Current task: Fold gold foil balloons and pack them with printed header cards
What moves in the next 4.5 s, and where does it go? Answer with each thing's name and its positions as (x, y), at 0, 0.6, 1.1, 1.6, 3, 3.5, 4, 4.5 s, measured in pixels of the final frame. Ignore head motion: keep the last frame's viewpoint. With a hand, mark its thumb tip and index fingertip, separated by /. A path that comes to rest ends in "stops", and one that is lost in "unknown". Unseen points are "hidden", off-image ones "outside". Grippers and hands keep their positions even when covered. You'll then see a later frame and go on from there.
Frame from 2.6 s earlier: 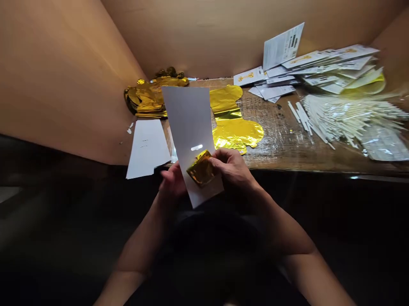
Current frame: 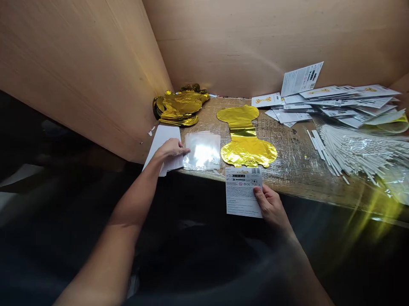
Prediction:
printed header card: (243, 192) (241, 194) (242, 166) (243, 203) (254, 193) (271, 187) (273, 186) (281, 165)
clear plastic bag: (202, 150) (183, 148) (233, 173) (242, 192) (255, 191) (274, 186) (275, 185) (282, 165)
left hand: (190, 152)/(180, 148) (185, 130)/(176, 131) (235, 170)/(228, 165) (242, 171)/(239, 173) (258, 175)/(255, 172) (280, 206)/(276, 203) (269, 204)/(277, 196) (278, 178)/(271, 181)
right hand: (254, 188)/(246, 187) (252, 191)/(244, 189) (257, 163)/(249, 163) (252, 194)/(247, 200) (265, 209)/(259, 211) (280, 207)/(275, 207) (274, 201)/(266, 211) (288, 189)/(283, 191)

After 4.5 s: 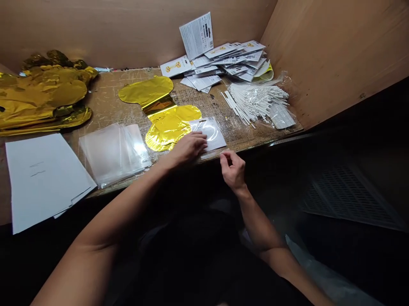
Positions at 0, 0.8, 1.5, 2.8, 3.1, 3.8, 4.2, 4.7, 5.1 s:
printed header card: (209, 134) (211, 145) (215, 134) (225, 27) stops
gold foil balloon: (161, 110) (161, 110) (161, 110) (163, 115) (134, 37) (188, 152) (187, 157) (187, 173) (196, 194)
clear plastic bag: (209, 134) (211, 145) (215, 133) (225, 27) stops
left hand: (209, 149)/(206, 153) (205, 157)/(206, 160) (184, 145)/(190, 143) (161, 108)/(157, 106) (120, 35)/(129, 47) (178, 150)/(180, 147) (185, 170)/(195, 162) (182, 178)/(188, 177) (180, 186)/(185, 186)
right hand: (219, 154)/(217, 157) (235, 165)/(235, 156) (225, 129)/(229, 129) (190, 130)/(189, 129) (190, 129)/(189, 129) (198, 144)/(200, 149) (198, 164)/(196, 156) (192, 170)/(196, 175) (194, 174)/(196, 177)

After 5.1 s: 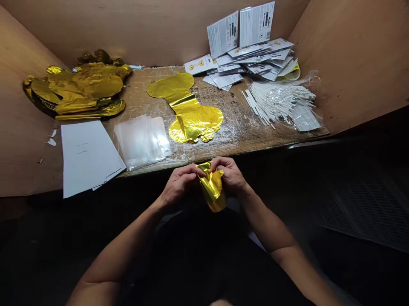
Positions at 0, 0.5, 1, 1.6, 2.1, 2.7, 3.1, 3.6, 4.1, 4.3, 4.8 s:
printed header card: (86, 154) (86, 154) (85, 154) (103, 138) (202, 181) (199, 141) (188, 144) (186, 141) (189, 149) (195, 152) (191, 162)
gold foil balloon: (212, 184) (203, 184) (185, 181) (143, 167) hidden hidden hidden hidden hidden hidden hidden
clear plastic bag: hidden hidden hidden hidden (139, 141) (139, 141) (139, 141) (139, 141) (139, 141) (139, 141) (118, 139)
left hand: (198, 176)/(202, 176) (194, 177)/(195, 179) (89, 155)/(63, 157) (110, 168)/(120, 162) (191, 165)/(188, 166) (196, 135)/(190, 128) (184, 136)/(185, 134) (181, 135)/(179, 130) (184, 138)/(179, 133) (143, 134)/(126, 133) (113, 120)/(102, 127)
right hand: (211, 166)/(212, 169) (209, 171)/(208, 173) (196, 175)/(200, 179) (161, 169)/(168, 172) (199, 170)/(202, 171) (248, 104)/(247, 106) unknown

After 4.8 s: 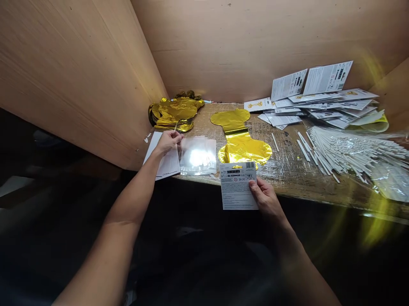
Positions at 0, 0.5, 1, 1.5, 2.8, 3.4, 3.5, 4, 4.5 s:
printed header card: (239, 186) (232, 151) (240, 198) (241, 199) (247, 187) (255, 176) (255, 175) (259, 163) (260, 164)
clear plastic bag: (189, 150) (227, 163) (243, 188) (245, 193) (252, 186) (259, 176) (258, 175) (260, 163) (260, 164)
left hand: (188, 136)/(179, 139) (227, 153)/(225, 156) (239, 169)/(238, 170) (240, 181)/(235, 171) (260, 197)/(258, 193) (258, 195)/(261, 186) (258, 188)/(260, 183) (257, 174)/(259, 174) (256, 173)/(259, 175)
right hand: (250, 181)/(241, 178) (250, 149)/(241, 149) (254, 187)/(247, 192) (256, 193)/(252, 190) (264, 202)/(261, 203) (261, 202)/(259, 206) (262, 201)/(261, 206) (257, 186)/(250, 185) (282, 188)/(276, 190)

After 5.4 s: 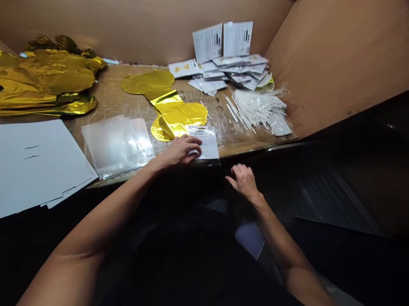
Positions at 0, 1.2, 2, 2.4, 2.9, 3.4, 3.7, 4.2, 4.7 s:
printed header card: (204, 142) (258, 56) stops
gold foil balloon: (166, 102) (165, 101) (171, 107) (165, 107) (168, 100) (184, 142) (186, 147) (183, 141) (190, 166)
clear plastic bag: (204, 142) (258, 56) stops
left hand: (198, 153)/(200, 154) (180, 131)/(175, 130) (163, 75)/(159, 71) (165, 98)/(159, 101) (178, 126)/(181, 126) (179, 153)/(177, 146) (183, 168)/(192, 159) (168, 137)/(168, 140) (187, 159)/(189, 157)
right hand: (225, 176)/(228, 176) (207, 111)/(210, 117) (197, 119)/(199, 126) (191, 127)/(194, 130) (194, 141)/(194, 122) (193, 142)/(194, 146) (199, 146)/(201, 147) (188, 138)/(200, 136) (193, 162)/(191, 156)

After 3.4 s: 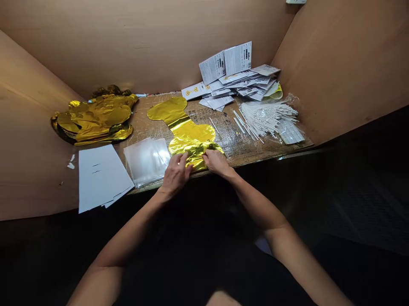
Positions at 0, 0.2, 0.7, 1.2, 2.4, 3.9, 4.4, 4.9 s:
printed header card: (100, 174) (100, 174) (100, 174) (100, 174) (100, 174) (164, 164) (195, 160) (191, 162)
gold foil balloon: (197, 156) (199, 161) (195, 157) (200, 179) (181, 178) (179, 170) hidden hidden
left hand: (193, 167)/(191, 160) (196, 180)/(204, 171) (183, 155)/(184, 156) (197, 174)/(200, 171) (165, 285)/(168, 274) (157, 159)/(169, 159) (187, 151)/(185, 151) unknown
right hand: (205, 157)/(206, 159) (209, 160)/(211, 160) (200, 153)/(210, 152) (203, 176)/(201, 170) (186, 172)/(189, 175) (184, 164)/(191, 168) (198, 154)/(199, 154) (206, 129)/(209, 134)

